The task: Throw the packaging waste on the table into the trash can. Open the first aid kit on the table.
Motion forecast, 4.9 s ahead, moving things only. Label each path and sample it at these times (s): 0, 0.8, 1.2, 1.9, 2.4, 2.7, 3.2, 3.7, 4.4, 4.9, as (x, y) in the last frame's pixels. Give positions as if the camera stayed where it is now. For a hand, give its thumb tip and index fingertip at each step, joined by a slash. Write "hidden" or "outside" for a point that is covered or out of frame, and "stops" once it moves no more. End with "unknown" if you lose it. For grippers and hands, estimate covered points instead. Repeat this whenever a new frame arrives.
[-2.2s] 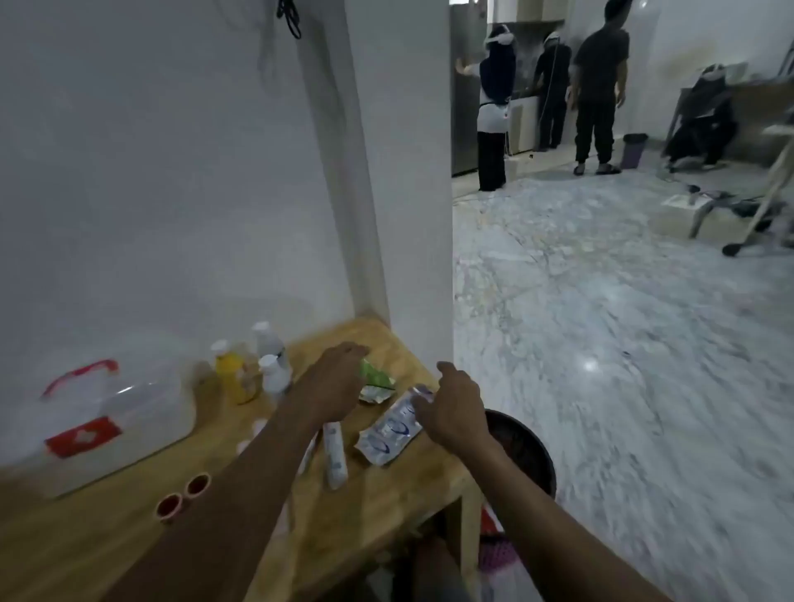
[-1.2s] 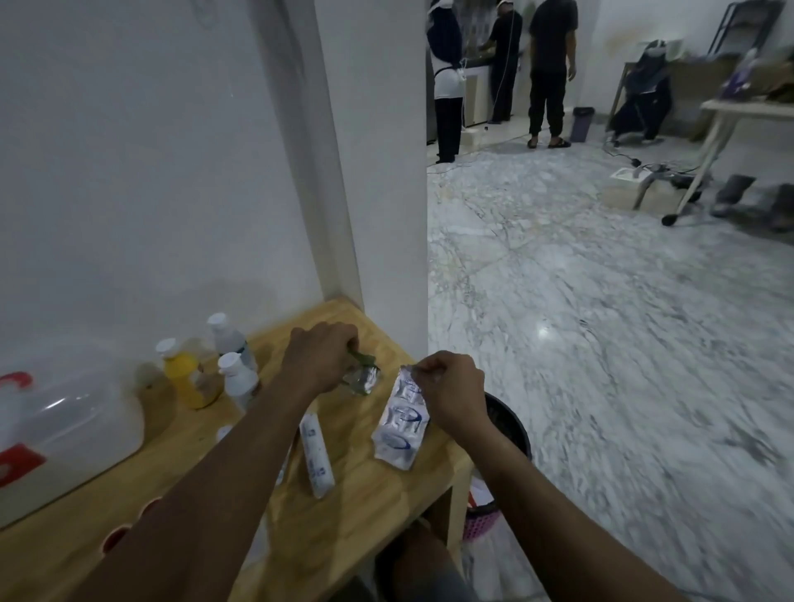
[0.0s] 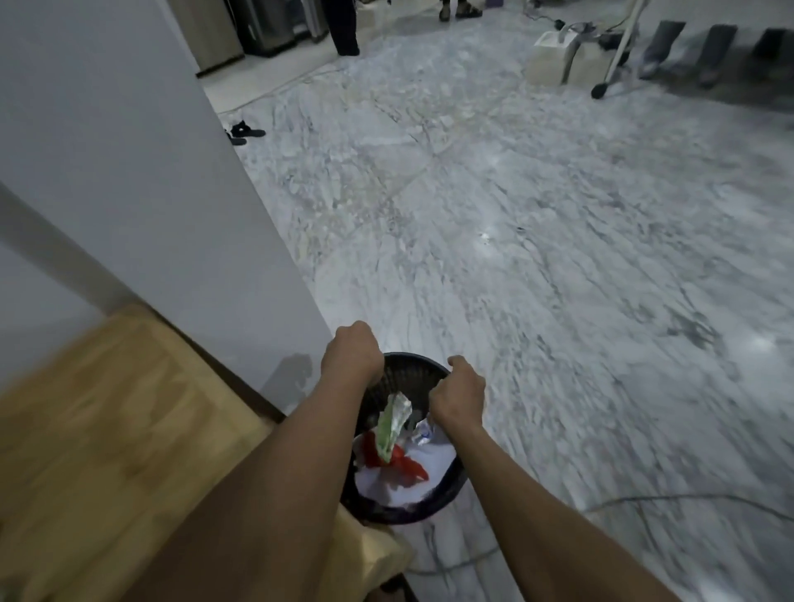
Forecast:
left hand: (365, 367)/(363, 350) (212, 316)/(175, 288) unknown
right hand: (451, 390)/(451, 369) (321, 339)/(322, 299) unknown

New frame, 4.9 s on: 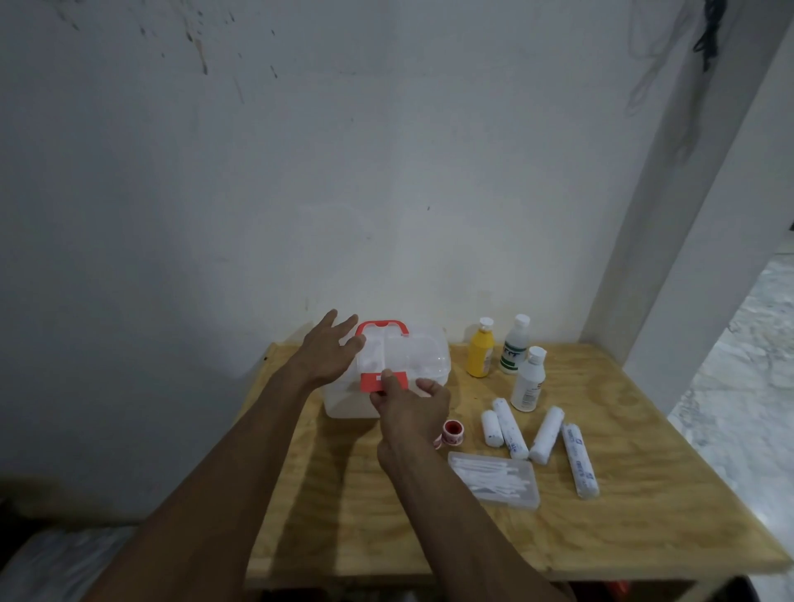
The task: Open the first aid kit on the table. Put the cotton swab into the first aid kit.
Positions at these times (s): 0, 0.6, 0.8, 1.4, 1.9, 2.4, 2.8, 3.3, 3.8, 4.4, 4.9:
translucent first aid box with red handle and latch: (386, 374) (381, 374) (380, 375) (384, 358) stops
clear cotton swab case: (494, 479) (494, 479) (494, 479) (494, 479) (494, 479) (494, 479) (494, 479) (494, 479) (481, 480) (443, 348) hidden
left hand: (362, 334)/(353, 314) (361, 330)/(348, 310) (330, 321)/(317, 314) (316, 340)/(320, 331) (316, 342)/(318, 329) (320, 339)/(319, 331) (321, 338)/(322, 330) (363, 344)/(338, 327) (374, 360)/(345, 335) (360, 339)/(342, 322) (358, 344)/(345, 327)
right hand: (387, 373)/(415, 374) (388, 364)/(400, 356) (389, 338)/(397, 333) (389, 237)/(396, 234) (391, 234)/(397, 229) (399, 248)/(403, 231) (412, 258)/(401, 242) (447, 313)/(442, 305) (494, 512)/(473, 448) (425, 350)/(446, 323) (394, 368)/(398, 334)

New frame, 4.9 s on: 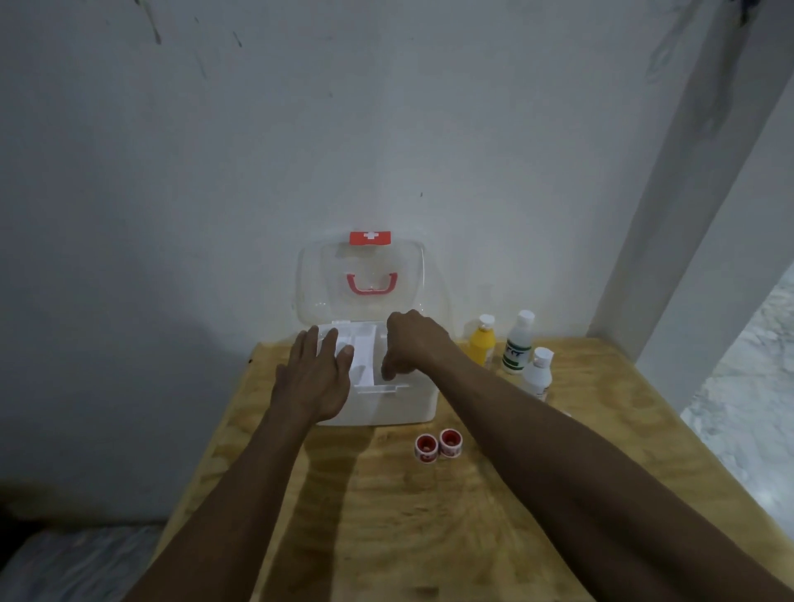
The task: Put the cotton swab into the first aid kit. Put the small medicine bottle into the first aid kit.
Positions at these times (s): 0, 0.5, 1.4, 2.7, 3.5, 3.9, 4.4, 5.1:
small red and white roll: (426, 447) (426, 447) (426, 447) (426, 447) (426, 447) (428, 447) (368, 392) (319, 338)
small red and white roll: (450, 443) (450, 443) (450, 443) (450, 443) (450, 443) (452, 442) (420, 375) (338, 334)
left hand: (345, 349)/(332, 329) (346, 350)/(334, 329) (344, 352)/(332, 331) (344, 352)/(334, 331) (400, 409)/(388, 398) (440, 453)/(436, 448) (374, 400)/(370, 394) (323, 338)/(322, 334)
right hand: (385, 374)/(390, 336) (375, 383)/(389, 350) (381, 382)/(389, 355) (387, 374)/(389, 369) (461, 429)/(455, 416) (450, 447)/(451, 450) (414, 378)/(418, 381) (332, 334)/(336, 328)

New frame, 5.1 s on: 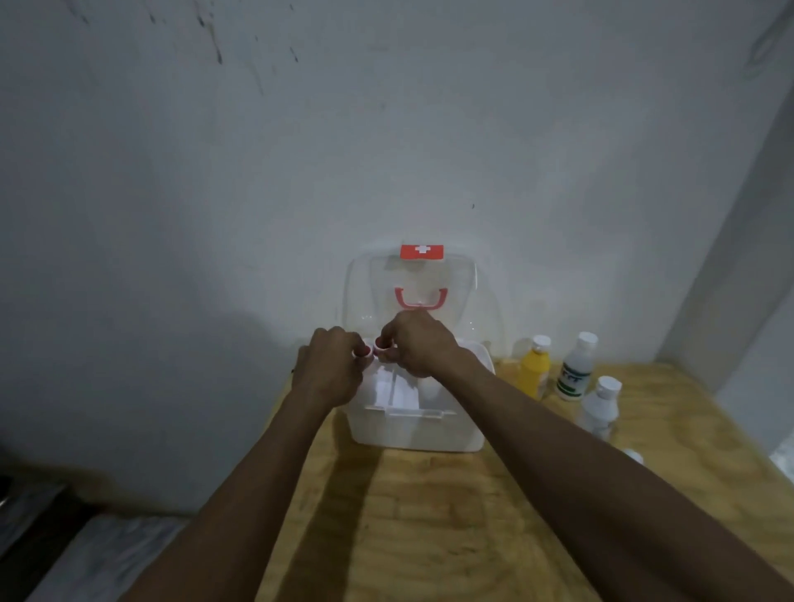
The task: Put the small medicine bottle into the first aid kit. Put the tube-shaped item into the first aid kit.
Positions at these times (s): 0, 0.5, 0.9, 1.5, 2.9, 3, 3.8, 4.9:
short white gauze roll: hidden hidden hidden (563, 489) (547, 490) (533, 484) hidden hidden
long white gauze roll: (621, 508) (621, 508) (621, 508) (621, 508) (584, 491) (582, 488) hidden hidden
left hand: (367, 353)/(365, 349) (373, 359)/(369, 357) (369, 362)/(366, 356) (425, 379)/(419, 361) (546, 481)/(541, 467) (532, 476)/(529, 459) (376, 374)/(363, 358) (441, 377)/(430, 365)
right hand: (376, 350)/(379, 343) (379, 353)/(386, 350) (381, 354)/(383, 347) (496, 359)/(490, 353) (565, 458)/(590, 480) (563, 455)/(591, 484) (395, 377)/(410, 352) (523, 408)/(501, 386)

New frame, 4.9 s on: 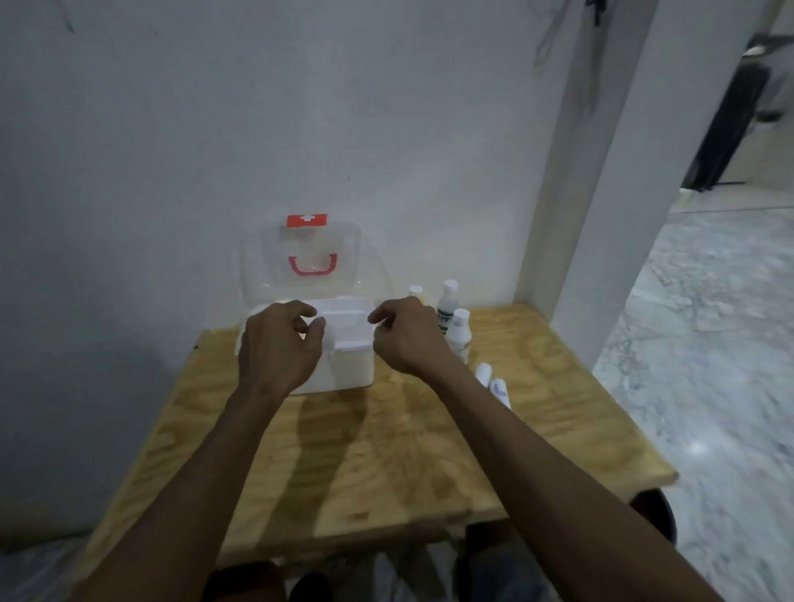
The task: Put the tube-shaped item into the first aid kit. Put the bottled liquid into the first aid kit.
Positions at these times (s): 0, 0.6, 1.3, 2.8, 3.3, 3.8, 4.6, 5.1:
long white gauze roll: (483, 375) (488, 390) (466, 382) hidden hidden hidden (317, 345) (317, 345)
white roll with blue print: (500, 393) (503, 411) (479, 406) (337, 339) stops
yellow bottle with white cap: (416, 294) (416, 294) (416, 294) (416, 294) (416, 294) (416, 294) (421, 318) (418, 302)
white bottle with pale label: (458, 336) (458, 336) (458, 336) (458, 336) (458, 336) (458, 336) (455, 341) (452, 318)
left hand: (319, 316)/(312, 310) (483, 387)/(462, 368) (464, 398)/(461, 383) (313, 337)/(322, 329) (311, 341)/(321, 327) (317, 336)/(321, 319) (425, 308)/(416, 278) (419, 287)/(415, 276)
right hand: (386, 333)/(372, 320) (495, 395)/(514, 398) (477, 408)/(475, 391) (346, 347)/(333, 320) (355, 339)/(336, 319) (357, 331)/(340, 315) (452, 325)/(451, 305) (451, 299)/(455, 287)

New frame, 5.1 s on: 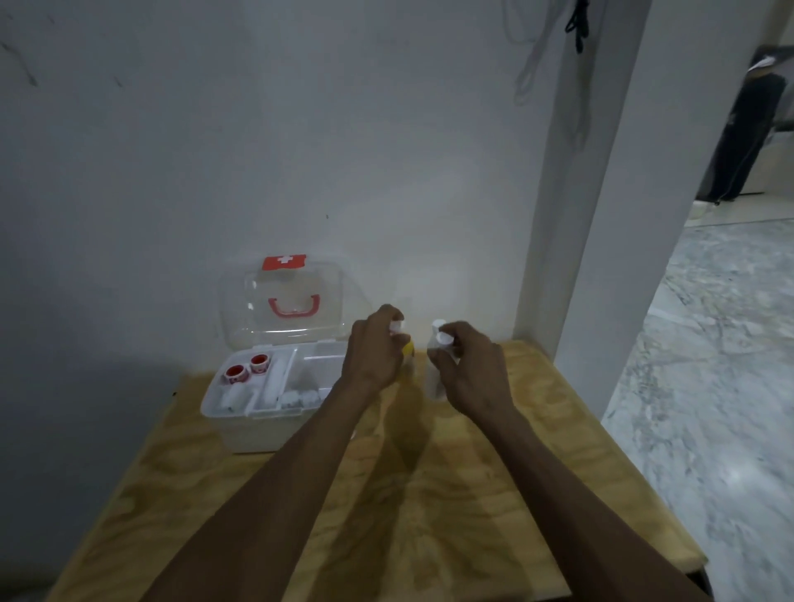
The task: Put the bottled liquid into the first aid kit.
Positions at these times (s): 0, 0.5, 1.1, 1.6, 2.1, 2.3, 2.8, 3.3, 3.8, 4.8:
yellow bottle with white cap: (402, 349) (295, 344) (314, 379) stops
white bottle with pale label: (438, 367) (326, 339) (336, 378) stops
white bottle with green label: (438, 330) (438, 330) (438, 330) (438, 330) (419, 332) (411, 332) (391, 334) (319, 333) (328, 356) (323, 356)
left hand: (402, 333)/(399, 320) (289, 319)/(285, 306) (313, 363)/(312, 346) (312, 367)/(303, 339) (260, 364)/(240, 362) (266, 371)/(234, 357) (265, 375)/(232, 360) (263, 375)/(233, 360) (262, 374)/(235, 360) (234, 290)/(219, 291)
right hand: (435, 348)/(439, 333) (319, 317)/(324, 305) (323, 367)/(331, 351) (333, 370)/(333, 340) (423, 338)/(424, 305) (434, 345)/(429, 328) (396, 308)/(396, 292) (312, 308)/(316, 289) (317, 351)/(323, 330) (332, 284)/(345, 256)

